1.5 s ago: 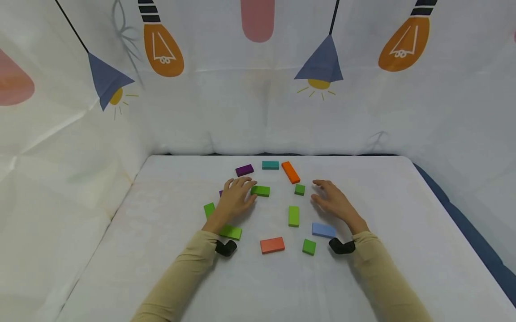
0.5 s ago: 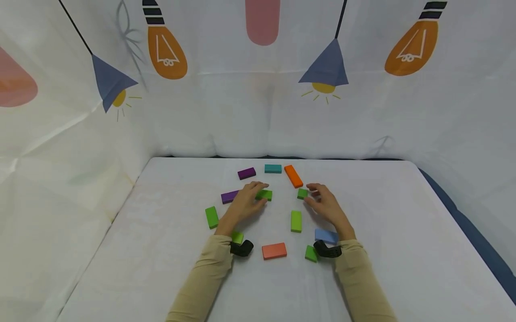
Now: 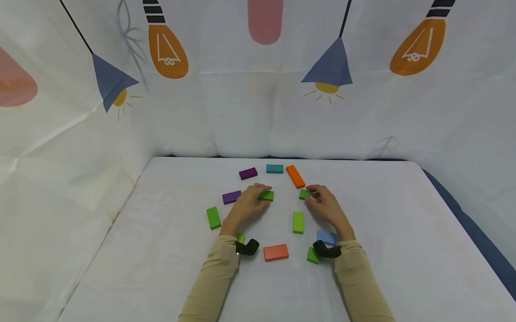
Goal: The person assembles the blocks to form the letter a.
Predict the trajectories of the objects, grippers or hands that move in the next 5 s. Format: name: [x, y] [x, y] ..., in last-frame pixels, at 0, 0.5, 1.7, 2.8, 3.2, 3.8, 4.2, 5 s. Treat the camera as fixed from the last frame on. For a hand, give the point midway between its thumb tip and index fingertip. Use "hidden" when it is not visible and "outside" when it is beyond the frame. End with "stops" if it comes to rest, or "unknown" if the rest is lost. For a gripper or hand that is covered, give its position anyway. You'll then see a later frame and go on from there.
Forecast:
green rectangular block: [266, 195] [268, 195] [271, 197] [274, 196] [275, 196] [276, 196] stops
small green square block: [304, 194] [304, 194] [303, 195] [299, 196] [296, 196] stops
right hand: [309, 195] [309, 196] [307, 196] [302, 197] [300, 196] stops

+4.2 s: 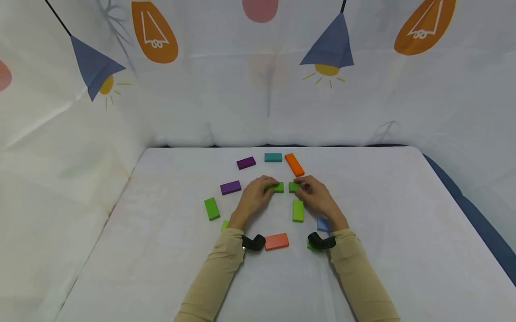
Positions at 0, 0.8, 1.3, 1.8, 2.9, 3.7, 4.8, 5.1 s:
right hand: [297, 188] [296, 189] [295, 190] [295, 190] [302, 182] [300, 170] [292, 162] [291, 160]

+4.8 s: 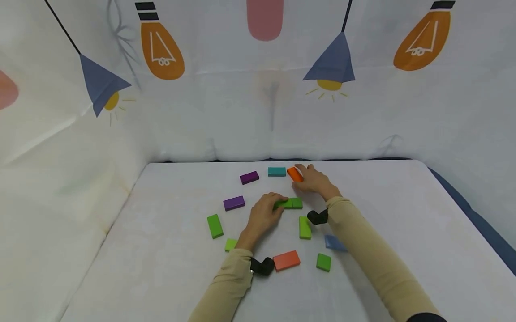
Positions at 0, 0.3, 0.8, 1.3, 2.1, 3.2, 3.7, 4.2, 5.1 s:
right hand: [296, 175] [295, 173] [294, 176] [296, 177] [294, 179] [293, 181] [292, 181] [297, 180] [298, 198]

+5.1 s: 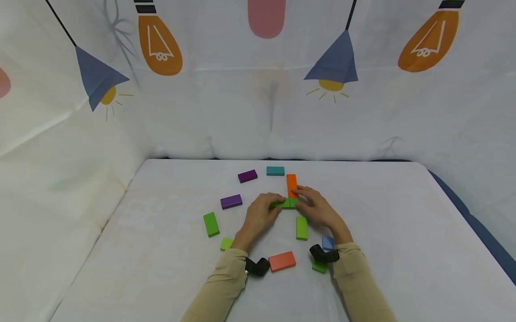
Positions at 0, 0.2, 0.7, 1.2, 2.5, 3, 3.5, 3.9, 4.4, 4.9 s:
left hand: [284, 206] [284, 206] [284, 205] [283, 204] [271, 199] [245, 194] [241, 198] [239, 199] [240, 199] [246, 198]

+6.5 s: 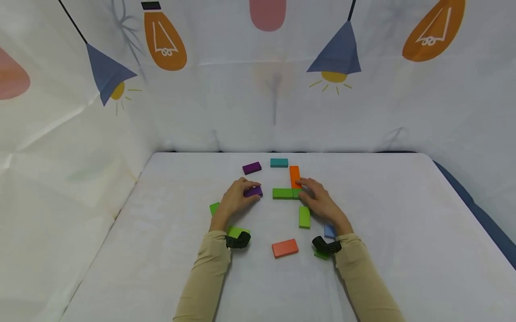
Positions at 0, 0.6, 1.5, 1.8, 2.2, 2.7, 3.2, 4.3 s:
violet rectangular block: [254, 191] [257, 193] [260, 195] [261, 194] [260, 195] [262, 195] stops
left hand: [260, 192] [263, 194] [266, 196] [266, 196] stops

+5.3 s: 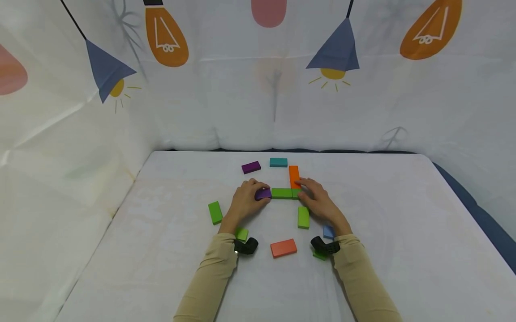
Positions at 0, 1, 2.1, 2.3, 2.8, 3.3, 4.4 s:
left hand: [270, 195] [270, 188] [279, 169] [284, 168] [289, 163] [287, 160] [281, 163]

